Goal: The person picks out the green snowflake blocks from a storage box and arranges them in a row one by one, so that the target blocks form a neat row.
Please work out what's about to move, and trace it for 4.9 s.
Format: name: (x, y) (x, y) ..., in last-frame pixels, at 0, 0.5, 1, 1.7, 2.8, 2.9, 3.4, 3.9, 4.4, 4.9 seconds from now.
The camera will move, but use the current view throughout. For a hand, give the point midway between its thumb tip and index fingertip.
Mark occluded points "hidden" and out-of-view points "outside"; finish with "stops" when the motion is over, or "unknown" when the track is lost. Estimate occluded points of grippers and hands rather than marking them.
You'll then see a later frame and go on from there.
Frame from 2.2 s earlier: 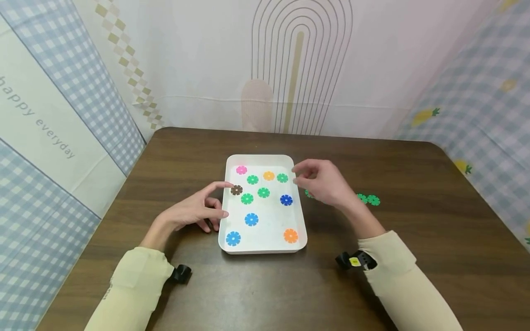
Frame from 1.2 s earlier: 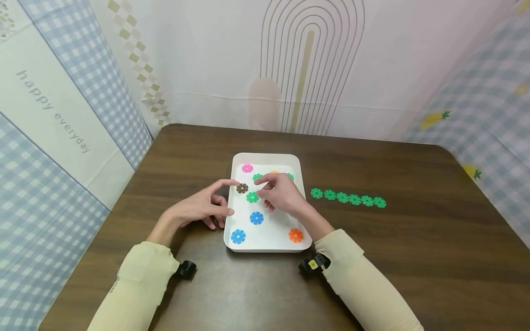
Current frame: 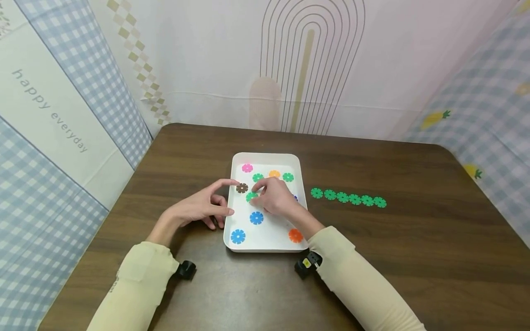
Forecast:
green snowflake block: (252, 197) (250, 197) (247, 198) (247, 197) (256, 189) (259, 189) (276, 189) (301, 188) (322, 190) (354, 189)
right hand: (253, 197) (251, 199) (249, 198) (247, 198) (259, 189) (262, 189) (279, 189) (304, 189) (325, 191) (357, 189)

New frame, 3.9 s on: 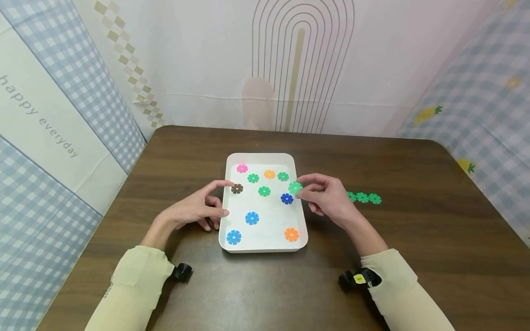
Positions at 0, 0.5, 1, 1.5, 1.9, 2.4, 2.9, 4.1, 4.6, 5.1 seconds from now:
green snowflake block: (295, 188) (317, 189) (348, 187) (372, 186) (382, 188) (388, 193) (389, 197) stops
right hand: (298, 188) (319, 189) (351, 187) (375, 187) (385, 188) (390, 193) (391, 197) (361, 171) (305, 173) (274, 183)

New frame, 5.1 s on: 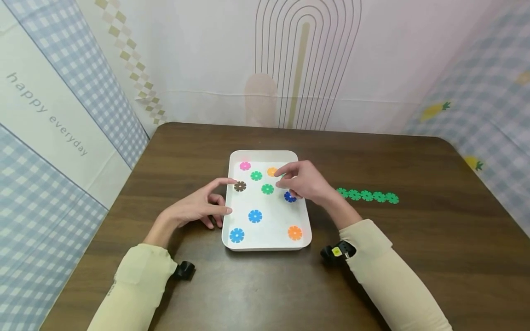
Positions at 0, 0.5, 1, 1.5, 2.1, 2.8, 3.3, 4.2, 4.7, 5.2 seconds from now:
green snowflake block: (267, 188) (267, 188) (267, 188) (266, 189) (262, 190) (269, 185) (281, 184) (312, 187) (344, 186) (372, 181)
right hand: (278, 181) (268, 185) (268, 189) (267, 189) (262, 191) (270, 185) (282, 183) (314, 187) (346, 186) (373, 181)

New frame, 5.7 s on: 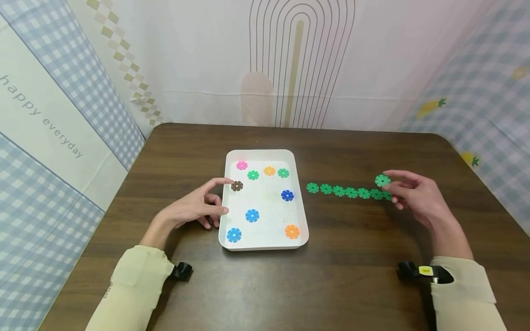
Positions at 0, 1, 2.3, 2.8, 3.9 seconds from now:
green snowflake block: (383, 181) (404, 186) (401, 195) stops
right hand: (384, 180) (404, 186) (408, 194) (386, 164) (290, 169)

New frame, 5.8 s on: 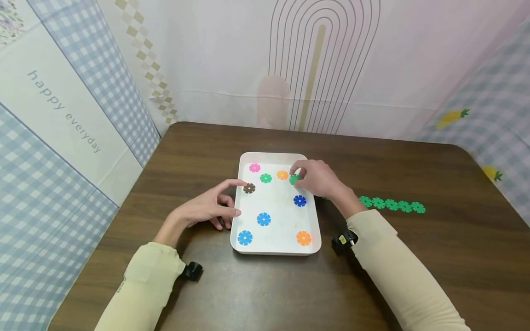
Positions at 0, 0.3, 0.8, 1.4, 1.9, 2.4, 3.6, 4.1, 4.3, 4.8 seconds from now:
green snowflake block: (295, 179) (294, 177) (298, 177) (315, 182) (336, 188) (353, 189) (405, 191) (415, 193) (428, 194) (435, 205)
right hand: (294, 181) (294, 179) (298, 177) (314, 181) (334, 187) (351, 189) (405, 190) (414, 192) (426, 192) (438, 205)

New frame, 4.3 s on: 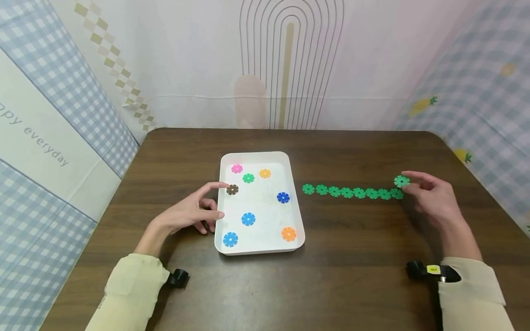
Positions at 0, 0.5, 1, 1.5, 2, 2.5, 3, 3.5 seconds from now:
green snowflake block: (402, 181) (411, 192) stops
right hand: (402, 180) (414, 191) (414, 193) (411, 177) (358, 157) (298, 153) (264, 155) (252, 165)

